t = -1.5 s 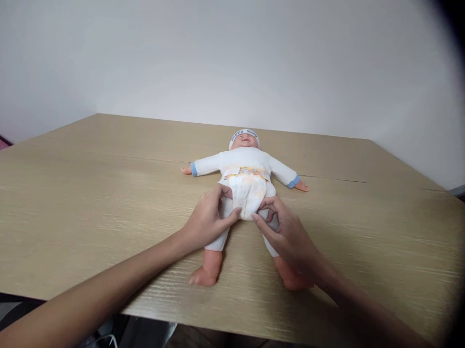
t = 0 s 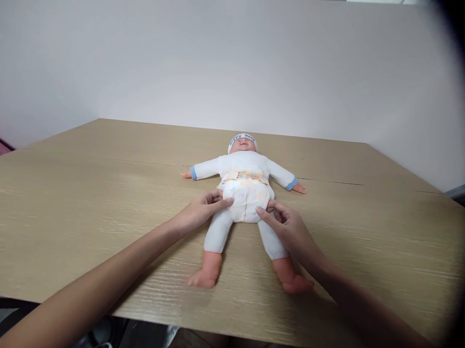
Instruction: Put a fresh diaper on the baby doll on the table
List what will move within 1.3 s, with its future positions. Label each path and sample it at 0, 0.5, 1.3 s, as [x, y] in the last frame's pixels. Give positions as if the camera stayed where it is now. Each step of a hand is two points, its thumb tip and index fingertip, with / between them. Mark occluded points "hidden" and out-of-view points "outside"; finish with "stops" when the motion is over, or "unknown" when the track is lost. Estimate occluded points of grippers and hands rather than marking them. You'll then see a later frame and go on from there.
right hand: [257, 208]/[261, 216] [258, 206]/[262, 215] [262, 207]/[267, 205]

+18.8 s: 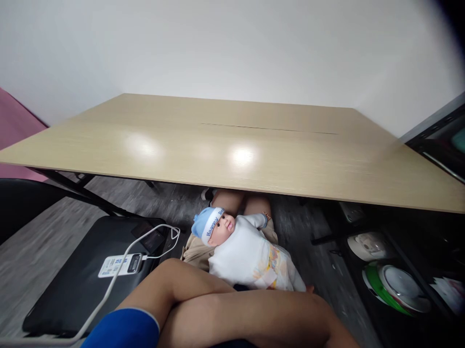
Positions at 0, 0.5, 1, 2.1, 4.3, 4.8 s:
baby doll in white outfit: [258, 261] [258, 261] [258, 261] [256, 266] [241, 271] [242, 271]
white disposable diaper: [280, 270] [280, 270] [280, 270] [291, 294] hidden [264, 232]

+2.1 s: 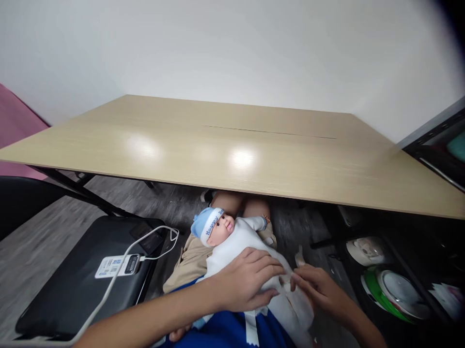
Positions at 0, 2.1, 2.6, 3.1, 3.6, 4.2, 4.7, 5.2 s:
baby doll in white outfit: [254, 269] [240, 273] [240, 274] [240, 274] [241, 272] [291, 301] [268, 216] [251, 180]
white disposable diaper: [289, 298] hidden [263, 234] stops
left hand: [278, 299]/[283, 278] [290, 319]/[288, 289] [289, 320]/[288, 289] [288, 319]/[288, 289] [287, 320]/[289, 294] [215, 258]/[201, 222] [231, 187]/[230, 170] [222, 159]/[216, 151]

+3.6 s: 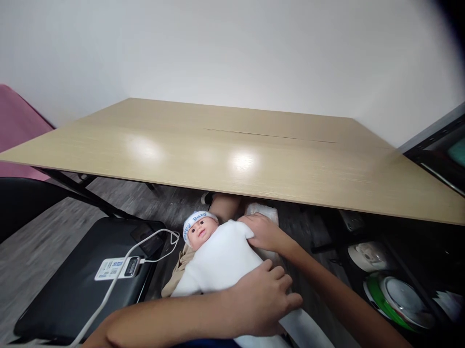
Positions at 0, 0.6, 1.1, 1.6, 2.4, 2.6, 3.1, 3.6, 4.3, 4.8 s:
baby doll in white outfit: [241, 276] [293, 308] [269, 220] [252, 181] [244, 136] [243, 129] [243, 124] stops
white disposable diaper: [264, 217] [264, 217] [264, 217] [264, 217] [264, 217] [264, 217] [264, 217] [264, 217] [263, 241] [262, 241]
left hand: [288, 327]/[290, 300] [216, 262]/[203, 226] [232, 191]/[232, 173] [223, 162]/[218, 154] [220, 127]/[213, 121] [217, 124]/[213, 117] [217, 124]/[212, 116] [264, 269]/[263, 259] [260, 237]/[250, 236] [269, 235]/[256, 233]
right hand: [246, 234]/[239, 227] [314, 228]/[310, 218] [300, 194]/[302, 186] [279, 167]/[284, 166] [267, 134]/[272, 128] [266, 129]/[273, 127] [270, 135]/[277, 125] [282, 219]/[280, 216] [276, 237]/[275, 245] [266, 233]/[266, 234]

